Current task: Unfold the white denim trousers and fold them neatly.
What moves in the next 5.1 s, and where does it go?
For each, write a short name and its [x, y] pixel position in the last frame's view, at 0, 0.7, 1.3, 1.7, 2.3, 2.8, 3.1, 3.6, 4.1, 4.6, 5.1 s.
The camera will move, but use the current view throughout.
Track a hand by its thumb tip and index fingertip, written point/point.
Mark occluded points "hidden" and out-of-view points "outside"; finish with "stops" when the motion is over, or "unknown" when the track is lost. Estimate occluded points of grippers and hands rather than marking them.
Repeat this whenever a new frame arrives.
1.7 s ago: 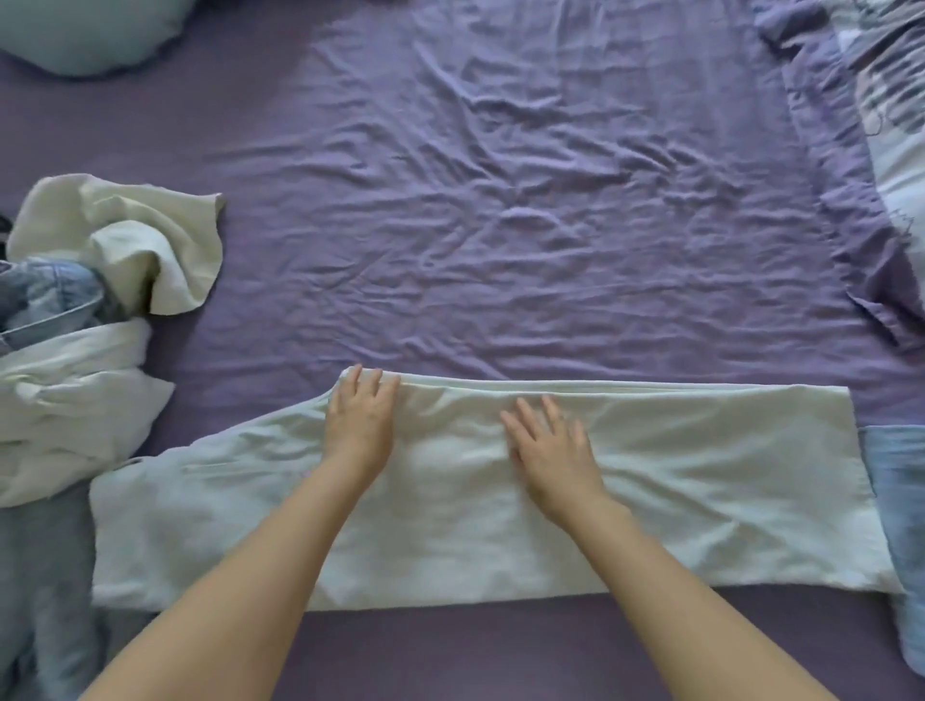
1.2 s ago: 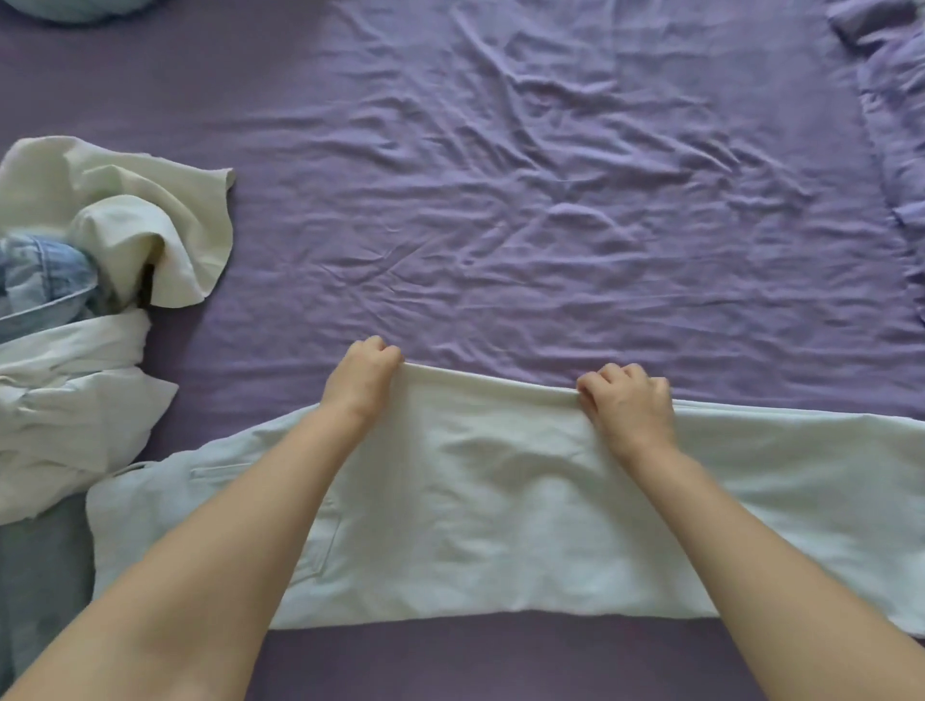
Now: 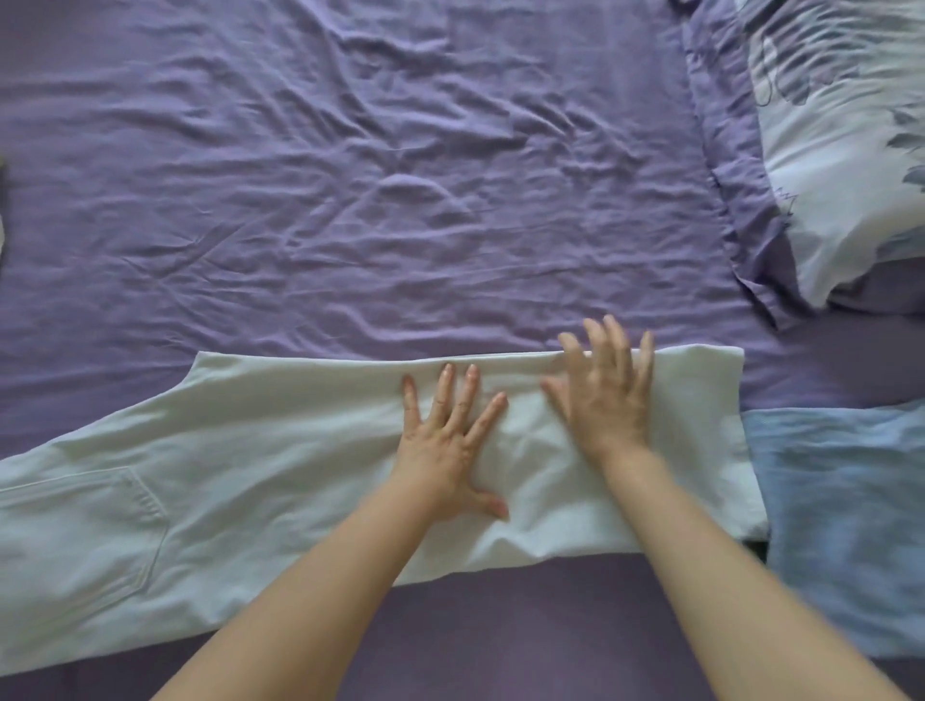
white denim trousers: [354, 463] [365, 475] [330, 485] [338, 485] [343, 487] [333, 498] [261, 509] [130, 562] [22, 616] outside [338, 555]
left hand: [512, 501]/[501, 384] [336, 593]/[357, 520] [317, 548]/[324, 550] [291, 562]/[330, 564] [326, 575]/[330, 561] [139, 591]/[159, 569] outside outside outside outside [121, 577]/[130, 571]
right hand: [550, 384]/[574, 350] [414, 602]/[420, 546] [425, 558]/[405, 577] [429, 584]/[405, 582] [396, 561]/[385, 527] [251, 622]/[230, 578] [105, 620]/[105, 576] outside outside outside [275, 566]/[281, 505]

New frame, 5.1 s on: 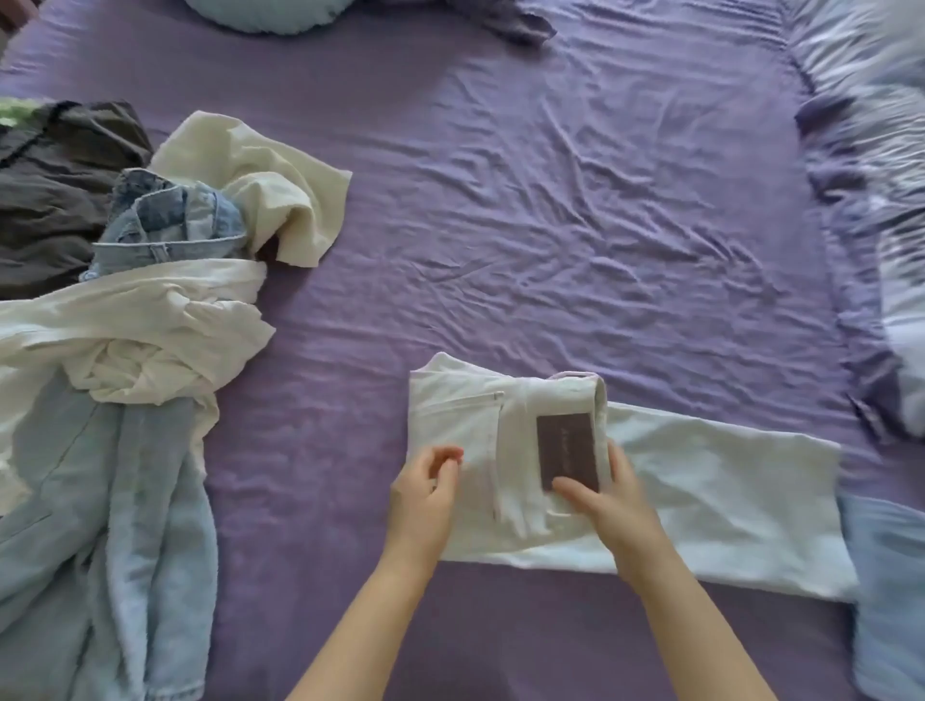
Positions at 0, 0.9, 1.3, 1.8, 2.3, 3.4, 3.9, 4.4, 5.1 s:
white denim trousers: [607, 484] [647, 490] [749, 491] [797, 503] [746, 506] outside outside outside outside
left hand: [450, 462]/[465, 458] [479, 428]/[477, 417] [611, 398]/[637, 401] [748, 494]/[744, 463] [693, 515]/[667, 444] [902, 644]/[876, 576] outside outside outside/[879, 673]
right hand: [552, 483]/[568, 444] [558, 464]/[581, 435] [621, 458]/[656, 386] [880, 547]/[901, 468] [789, 513]/[838, 494] outside outside outside outside

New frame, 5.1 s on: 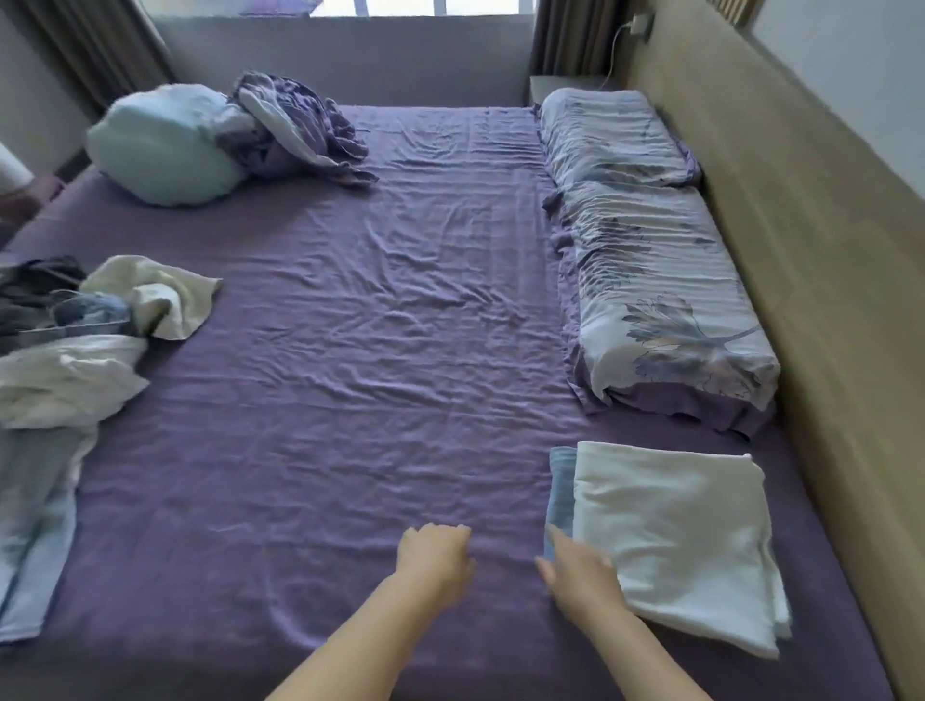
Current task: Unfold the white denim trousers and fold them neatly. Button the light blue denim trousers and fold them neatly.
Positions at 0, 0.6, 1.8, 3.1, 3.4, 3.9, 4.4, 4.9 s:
light blue denim trousers: [32, 499] [32, 499] [32, 499] [32, 499] [32, 499] [107, 412] [39, 397] outside
white garment with straps: [65, 380] [65, 380] [65, 380] outside outside [7, 353] outside outside
left hand: [469, 549]/[462, 527] outside/[3, 700] outside outside outside [36, 334]/[45, 333] outside outside
right hand: [537, 550]/[547, 519] [106, 669]/[145, 624] outside outside/[1, 324] outside [57, 326]/[72, 311] outside outside

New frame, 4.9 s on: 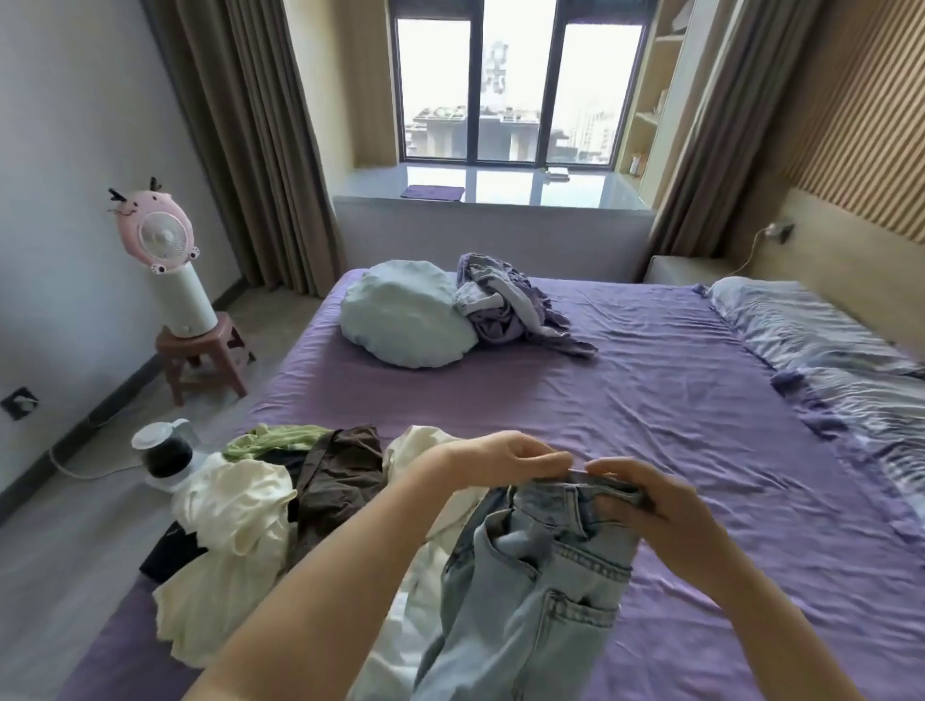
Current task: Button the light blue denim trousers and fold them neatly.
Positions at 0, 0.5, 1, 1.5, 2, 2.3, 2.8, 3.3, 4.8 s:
light blue denim trousers: [528, 607] [657, 606] [683, 694] outside outside outside hidden hidden outside
left hand: [568, 455]/[560, 486] [673, 491]/[622, 490] [780, 569]/[753, 545] [729, 532]/[691, 523] outside outside unknown
right hand: [599, 505]/[585, 471] [854, 503]/[802, 481] outside outside outside unknown

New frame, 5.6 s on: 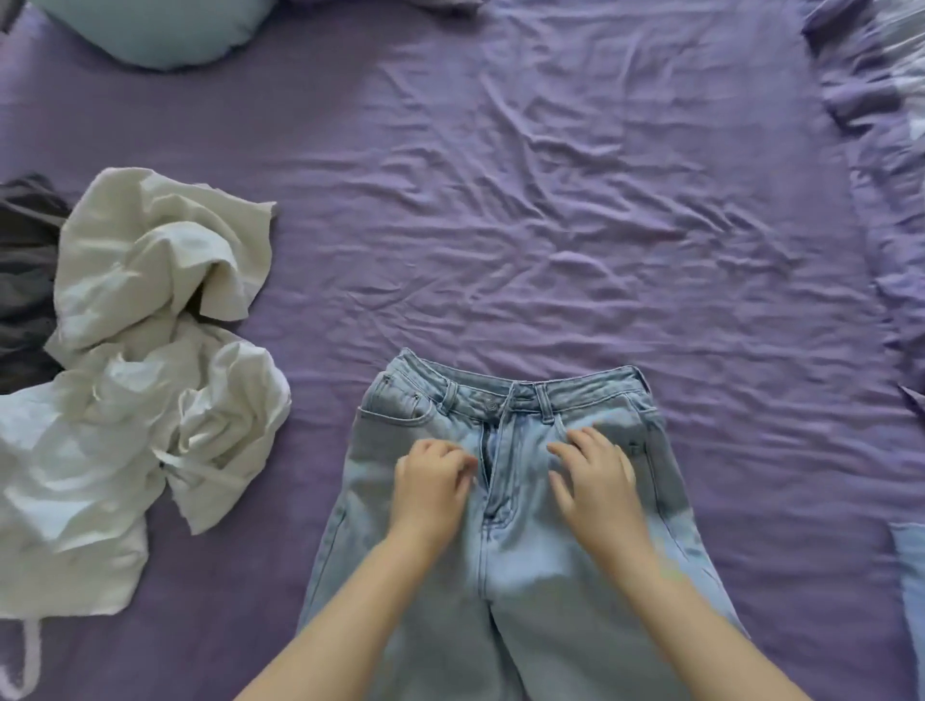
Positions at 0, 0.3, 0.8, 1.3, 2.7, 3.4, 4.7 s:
light blue denim trousers: [499, 556] [495, 563] [492, 561] [493, 568] [492, 562] [494, 546] [493, 620]
left hand: [470, 462]/[476, 454] [467, 495]/[476, 486] [494, 504]/[500, 492] [487, 493]/[493, 489] [487, 473]/[491, 468] [500, 394]/[502, 391] [542, 414]/[524, 441]
right hand: [554, 473]/[551, 448] [507, 573]/[506, 489] [510, 532]/[517, 499] [503, 510]/[560, 485] [494, 495]/[558, 479] [494, 498]/[554, 480] [550, 441]/[535, 416]

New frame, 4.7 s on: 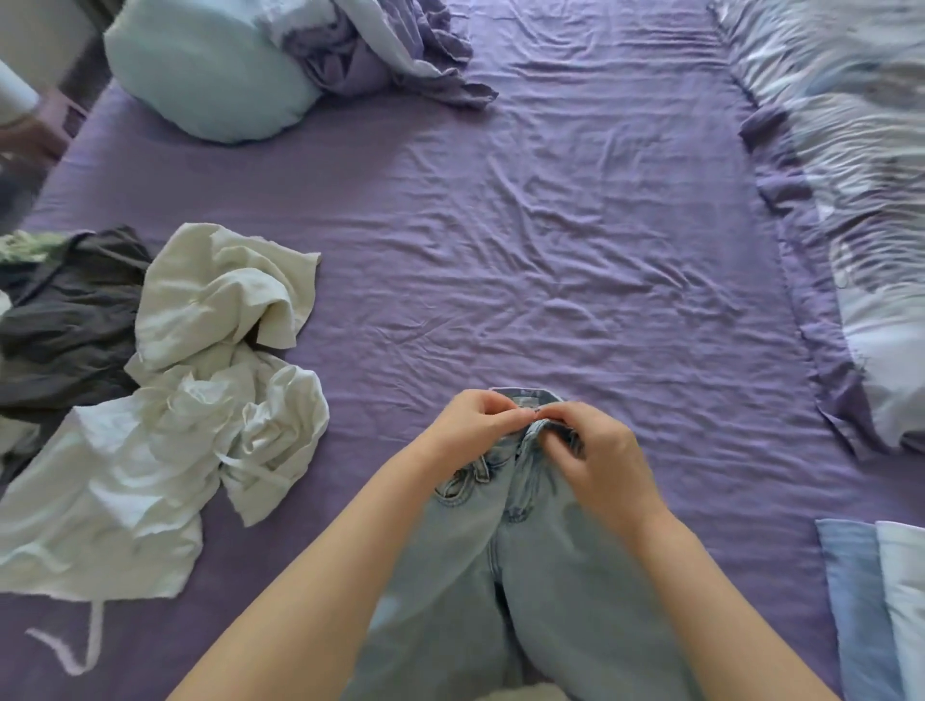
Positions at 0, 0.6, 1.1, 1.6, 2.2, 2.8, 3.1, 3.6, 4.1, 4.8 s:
light blue denim trousers: [506, 556] outside outside outside outside outside outside hidden hidden hidden
left hand: [539, 413]/[526, 434] [545, 583]/[530, 567] outside outside outside outside unknown
right hand: [545, 432]/[534, 414] [554, 566]/[552, 550] [509, 683]/outside outside outside outside unknown

